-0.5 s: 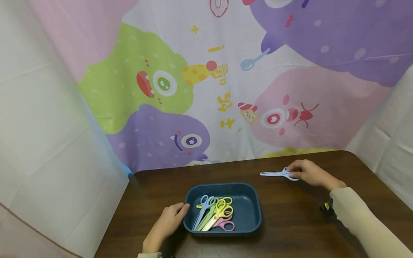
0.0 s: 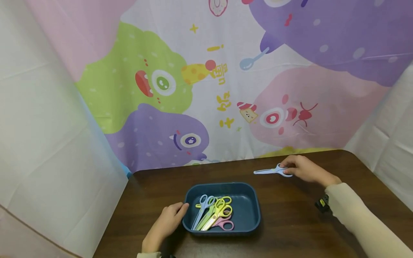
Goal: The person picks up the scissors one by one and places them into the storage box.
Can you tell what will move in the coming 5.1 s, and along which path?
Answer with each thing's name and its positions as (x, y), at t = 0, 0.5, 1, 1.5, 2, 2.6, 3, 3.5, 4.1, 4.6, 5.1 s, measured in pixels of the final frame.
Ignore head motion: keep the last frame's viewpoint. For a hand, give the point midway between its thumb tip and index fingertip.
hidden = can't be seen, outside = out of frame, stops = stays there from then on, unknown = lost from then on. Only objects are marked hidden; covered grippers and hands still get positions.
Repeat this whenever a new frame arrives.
light blue scissors: (274, 171) (267, 170) (260, 169) (252, 173) (243, 178) (232, 187) (227, 191) (219, 194) (211, 198) (208, 202) (205, 207)
right hand: (276, 168) (269, 166) (262, 164) (254, 167) (246, 172) (235, 179) (230, 182) (222, 185) (214, 190) (211, 193) (209, 196)

